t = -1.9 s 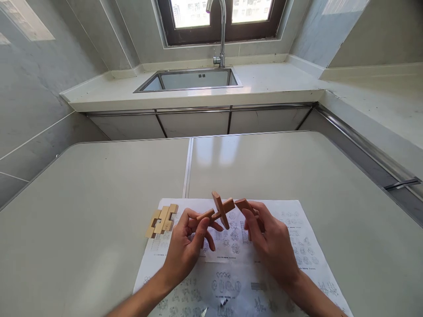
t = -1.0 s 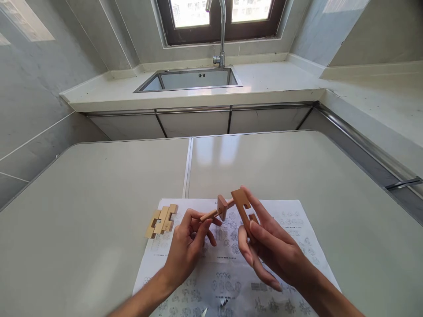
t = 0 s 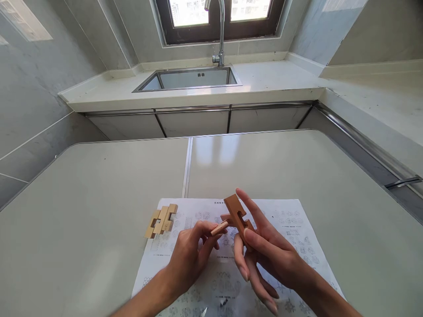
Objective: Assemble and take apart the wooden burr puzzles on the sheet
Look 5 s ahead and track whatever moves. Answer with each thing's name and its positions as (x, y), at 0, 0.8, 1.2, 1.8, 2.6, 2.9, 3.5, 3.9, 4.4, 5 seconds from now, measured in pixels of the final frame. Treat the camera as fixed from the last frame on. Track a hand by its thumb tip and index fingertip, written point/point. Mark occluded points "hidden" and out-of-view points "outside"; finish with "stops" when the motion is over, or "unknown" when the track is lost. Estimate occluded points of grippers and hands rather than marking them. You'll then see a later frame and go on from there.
flat notched wooden piece marked 3: (238, 217) (237, 217) (236, 216) (234, 219) (228, 215) (225, 215) (222, 218) (224, 216) (273, 191) (275, 189)
flat wooden piece with side notch: (221, 227) (221, 228) (221, 227) (223, 227) (221, 221) (221, 222) (222, 219) (222, 213) (272, 192) (275, 194)
flat slotted wooden crosspiece: (227, 218) (227, 218) (227, 218) (236, 220) (230, 215) (231, 217) (227, 219) (228, 208) (271, 194) (275, 194)
left hand: (217, 234)/(222, 231) (217, 234)/(222, 232) (217, 234)/(222, 232) (216, 236)/(221, 234) (212, 233)/(216, 232) (212, 231)/(213, 233) (214, 230)/(214, 233) (214, 224)/(212, 219) (214, 223)/(211, 220) (215, 224)/(214, 225)
right hand: (246, 226)/(237, 193) (246, 225)/(237, 194) (243, 226)/(236, 193) (236, 231)/(233, 194) (232, 228)/(234, 197) (234, 216)/(231, 217) (230, 228)/(231, 248) (233, 222)/(232, 243) (270, 196)/(269, 204) (268, 195)/(263, 209)

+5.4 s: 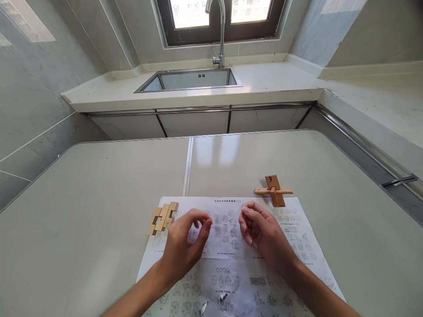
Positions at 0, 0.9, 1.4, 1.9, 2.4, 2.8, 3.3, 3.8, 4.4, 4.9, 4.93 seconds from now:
notched wooden block with one stroke: (154, 221) (170, 235) (193, 253) (197, 248) (210, 233) (209, 246) (211, 243) (210, 243) (197, 217) (202, 219) (203, 220)
notched wooden block marked 2: (163, 217) (179, 223) (209, 212) (209, 212) (209, 212) (209, 212) (209, 212) (209, 212) (211, 222) (217, 226) (219, 228)
notched light wooden block: (171, 215) (186, 219) (209, 225) (218, 222) (224, 220) (210, 246) (212, 235) (211, 232) (197, 210) (201, 214) (201, 214)
left hand: (208, 222)/(210, 223) (183, 196)/(194, 210) (192, 254)/(186, 223) (202, 273)/(204, 236) (213, 256)/(212, 215) (210, 274)/(215, 226) (215, 266)/(214, 224) (212, 269)/(212, 225) (204, 232)/(198, 205) (209, 236)/(201, 206) (209, 236)/(202, 207)
right hand: (241, 206)/(247, 220) (239, 207)/(244, 221) (223, 242)/(216, 231) (223, 235)/(218, 229) (232, 231)/(228, 227) (224, 256)/(217, 251) (221, 242)/(219, 236) (223, 240)/(219, 235) (221, 244)/(210, 222) (224, 232)/(220, 234) (225, 231)/(221, 233)

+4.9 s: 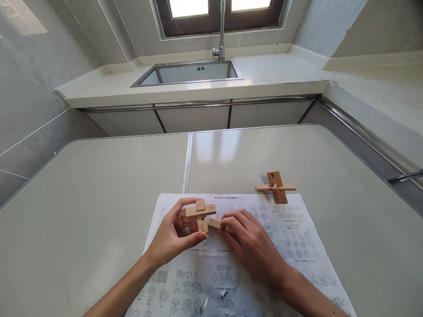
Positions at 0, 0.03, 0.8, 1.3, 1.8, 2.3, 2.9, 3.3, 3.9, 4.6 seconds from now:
notched wooden block with one stroke: (202, 217) (202, 218) (206, 223) (209, 231) (212, 235) (214, 237) (211, 237) (212, 239) (241, 195) (256, 191)
notched wooden block marked 2: (217, 224) (219, 226) (225, 226) (222, 233) (220, 234) (219, 238) (215, 239) (215, 246) (243, 201) (257, 197)
notched light wooden block: (200, 211) (201, 211) (205, 215) (207, 222) (207, 227) (209, 231) (210, 230) (207, 237) (245, 193) (258, 191)
left hand: (208, 234)/(201, 204) (209, 235)/(201, 204) (214, 240)/(205, 208) (218, 252)/(210, 214) (221, 258)/(214, 217) (222, 265)/(219, 220) (215, 262)/(218, 218) (210, 263)/(222, 222) (213, 248)/(218, 214) (211, 244)/(218, 226)
right hand: (225, 230)/(220, 232) (226, 229)/(221, 231) (224, 232)/(226, 227) (224, 238)/(220, 229) (224, 239)/(220, 232) (225, 242)/(219, 239) (223, 236)/(218, 233) (222, 237)/(226, 253) (246, 199)/(241, 213) (258, 195)/(258, 205)

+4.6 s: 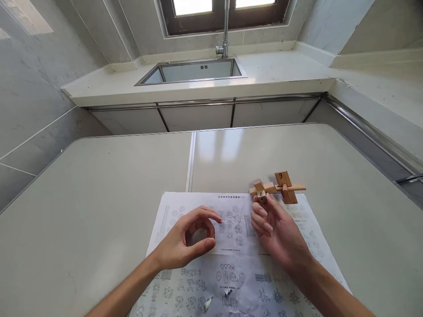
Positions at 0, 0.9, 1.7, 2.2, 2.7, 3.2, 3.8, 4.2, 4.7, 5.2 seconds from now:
flat notched wooden piece marked 3: (286, 187) (286, 187) (286, 187) (286, 187) (286, 187) (286, 187) (286, 187) (285, 184) (283, 184) (249, 213)
flat wooden piece with side notch: (287, 188) (287, 188) (287, 188) (287, 188) (287, 188) (287, 188) (287, 188) (287, 187) (287, 186) (252, 217)
flat slotted wooden crosspiece: (285, 189) (285, 189) (285, 189) (285, 189) (285, 189) (285, 189) (285, 189) (285, 188) (283, 188) (250, 224)
right hand: (263, 193)/(262, 203) (241, 205)/(248, 218) (241, 206)/(248, 218) (241, 206)/(248, 218) (242, 205)/(248, 219) (274, 192)/(273, 212) (286, 189)/(290, 204) (286, 190)/(294, 205) (282, 185)/(285, 202) (237, 232)/(239, 255)

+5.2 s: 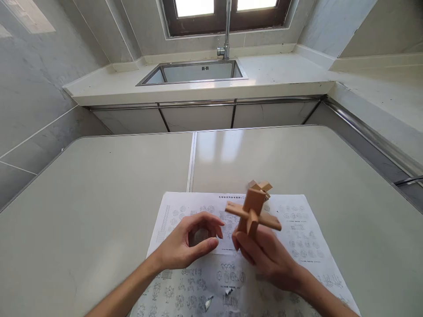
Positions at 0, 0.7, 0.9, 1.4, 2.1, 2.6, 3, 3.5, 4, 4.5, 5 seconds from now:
flat notched wooden piece marked 3: (251, 211) (219, 245) (217, 239) (216, 233) (213, 232) (214, 227) (216, 223) (220, 216) (225, 208) (232, 207) (231, 213)
flat wooden piece with side notch: (254, 216) (217, 245) (215, 238) (220, 237) (223, 238) (220, 235) (222, 229) (226, 224) (223, 228) (196, 195) (189, 195)
flat slotted wooden crosspiece: (252, 223) (213, 233) (211, 229) (222, 234) (227, 234) (226, 224) (229, 219) (234, 212) (233, 209) (236, 210) (234, 215)
left hand: (219, 241)/(224, 229) (216, 299)/(225, 216) (217, 284)/(221, 210) (224, 272)/(222, 210) (226, 276)/(223, 210) (217, 277)/(219, 216) (221, 262)/(221, 212) (216, 230)/(218, 225) (215, 231)/(217, 230) (184, 198)/(190, 197) (179, 189)/(183, 191)
right hand: (238, 232)/(240, 254) (219, 264)/(229, 274) (225, 255)/(241, 264) (231, 225)/(244, 246) (229, 228)/(233, 249) (232, 228)/(236, 252) (234, 226)/(238, 249) (236, 219)/(236, 241) (239, 214)/(238, 235) (242, 210)/(228, 217) (239, 213)/(239, 232)

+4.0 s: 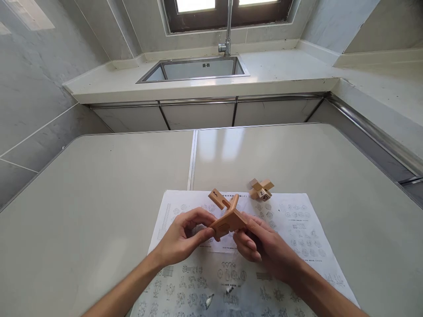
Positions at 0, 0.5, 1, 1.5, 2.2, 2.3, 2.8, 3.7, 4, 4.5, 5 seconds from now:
flat notched wooden piece marked 3: (226, 207) (232, 205) (230, 211) (228, 213) (228, 213) (228, 213) (227, 213) (221, 236) (222, 236) (221, 235) (220, 232)
flat wooden piece with side notch: (223, 226) (196, 194) (190, 194) (191, 199) (188, 200) (188, 200) (186, 200) (182, 200) stops
flat slotted wooden crosspiece: (233, 208) (236, 208) (233, 214) (233, 216) (232, 217) (232, 217) (231, 218) (224, 239) (224, 240) (228, 242) (230, 241)
left hand: (216, 229)/(217, 228) (184, 196)/(191, 195) (179, 187)/(183, 189) (182, 196)/(181, 198) (193, 203)/(174, 206) (192, 202)/(173, 207) (190, 200)/(181, 200) (212, 216)/(213, 228) (211, 216)/(212, 230) (210, 214)/(212, 228) (208, 212)/(211, 225)
right hand: (240, 213)/(239, 234) (243, 209)/(228, 215) (240, 212)/(240, 231) (239, 214)/(242, 234) (239, 214)/(239, 234) (239, 214)/(240, 234) (239, 215)/(240, 235) (236, 232)/(239, 239) (239, 238)/(222, 219) (236, 247)/(222, 223) (236, 237)/(224, 219)

